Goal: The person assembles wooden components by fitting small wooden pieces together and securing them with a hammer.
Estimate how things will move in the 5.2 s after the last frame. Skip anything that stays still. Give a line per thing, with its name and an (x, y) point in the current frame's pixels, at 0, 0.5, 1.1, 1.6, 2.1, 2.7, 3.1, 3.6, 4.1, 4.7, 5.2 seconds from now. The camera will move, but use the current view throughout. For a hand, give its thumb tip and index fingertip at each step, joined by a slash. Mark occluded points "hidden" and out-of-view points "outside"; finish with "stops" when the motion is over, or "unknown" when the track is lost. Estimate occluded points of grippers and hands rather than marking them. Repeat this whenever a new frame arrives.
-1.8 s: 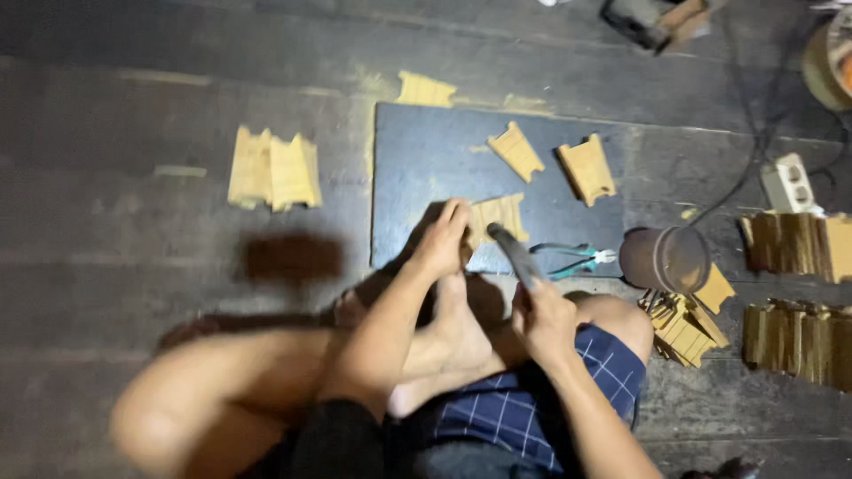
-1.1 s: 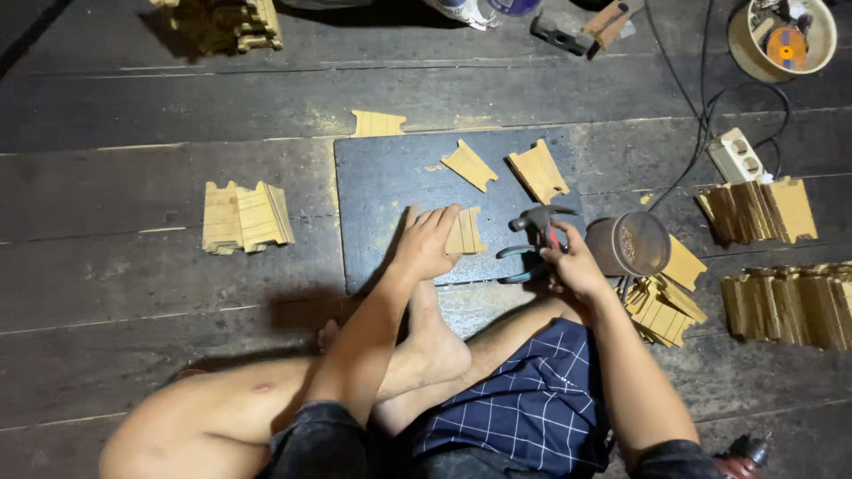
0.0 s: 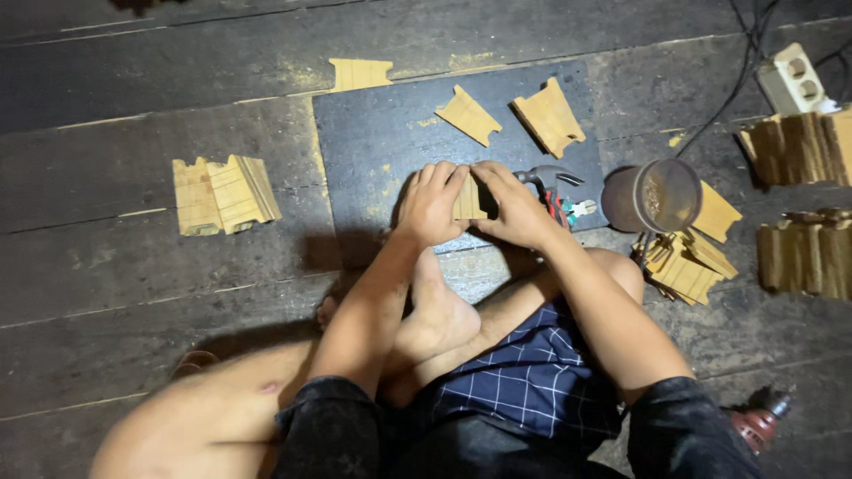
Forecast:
claw hammer with red and black handle: (552, 200) (552, 200) (552, 200) (552, 200) (552, 200) (552, 200) (552, 198) (518, 228) (529, 225) (508, 227) (519, 241)
right hand: (472, 226)/(471, 167) (664, 202)/(663, 195) (673, 191)/(679, 191) (664, 188)/(666, 185) (469, 211)/(475, 209) (464, 217)/(478, 206) (556, 223)/(565, 212) (522, 260)/(512, 233) (522, 276)/(518, 241) stops

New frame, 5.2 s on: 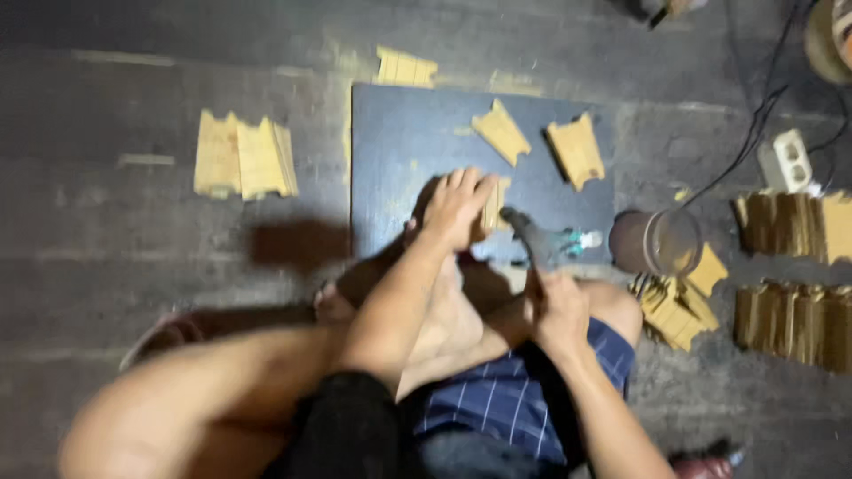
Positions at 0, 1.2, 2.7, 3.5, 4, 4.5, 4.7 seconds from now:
claw hammer with red and black handle: (535, 249) (595, 220) (595, 220) (595, 220) (595, 220) (595, 220) (591, 213)
tapered wooden box assembly: (491, 204) (457, 140) (475, 185) stops
left hand: (480, 223)/(493, 170) (466, 183)/(454, 181) (451, 216)/(449, 207) (448, 214)/(448, 194) (453, 217)/(448, 206) stops
right hand: (527, 279)/(532, 243) (643, 228)/(650, 221) (678, 215)/(675, 208) (478, 198)/(481, 200) (468, 203)/(473, 206) (573, 225)/(612, 210) (578, 238)/(592, 221)

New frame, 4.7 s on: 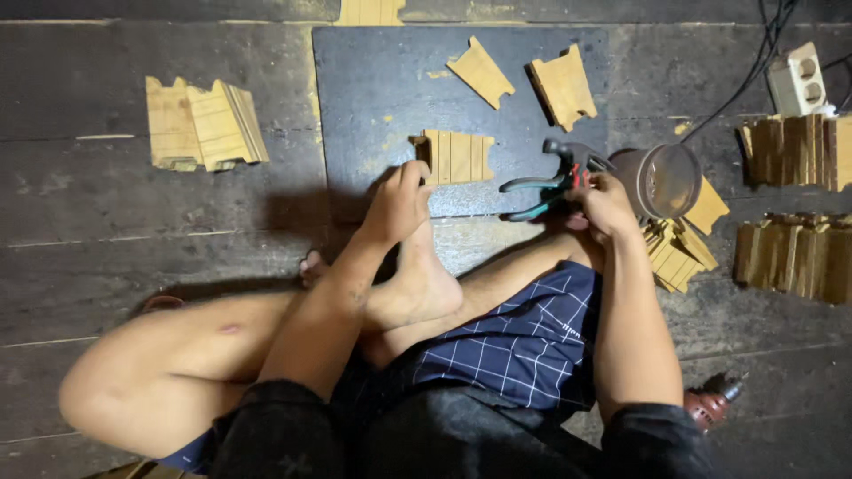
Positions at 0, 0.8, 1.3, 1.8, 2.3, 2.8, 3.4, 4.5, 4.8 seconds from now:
claw hammer with red and black handle: (578, 176) (495, 206) (494, 199) (470, 213) (474, 204) (475, 206) (504, 222) (494, 210) (569, 188)
left hand: (432, 192)/(426, 177) (434, 190)/(422, 181) (430, 190)/(421, 181) (428, 190)/(420, 187) (430, 190)/(423, 186) (430, 187)/(422, 184) (430, 187)/(422, 184) (429, 186)/(417, 168) (430, 153)/(408, 114)
right hand: (566, 202)/(580, 184) (472, 236)/(489, 208) (475, 233)/(491, 204) (463, 237)/(476, 216) (467, 234)/(478, 220) (468, 238)/(478, 225) (485, 250)/(497, 237) (491, 247)/(505, 211) (557, 212)/(582, 170)

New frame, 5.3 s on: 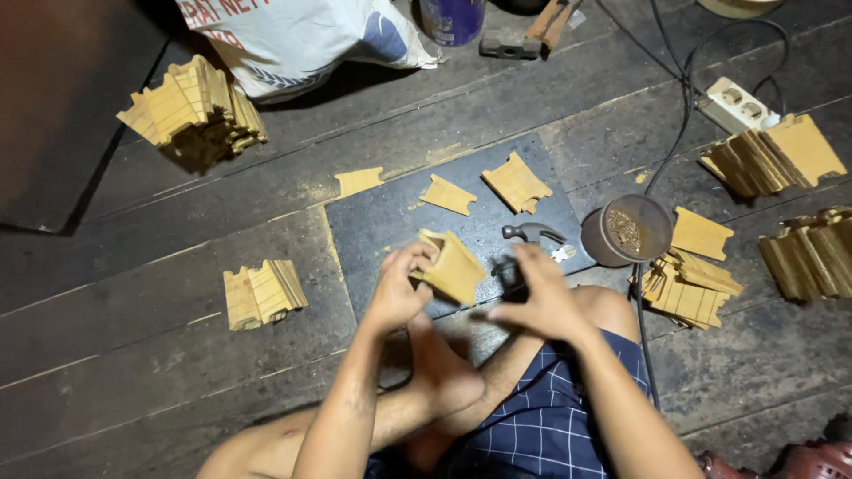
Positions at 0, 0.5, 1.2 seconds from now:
tapered wooden box assembly: (449, 267) (429, 377) outside
left hand: (428, 290)/(434, 264) (432, 420)/(373, 339) outside
right hand: (489, 316)/(510, 247) (435, 416)/(448, 311) (397, 396)/(383, 361)

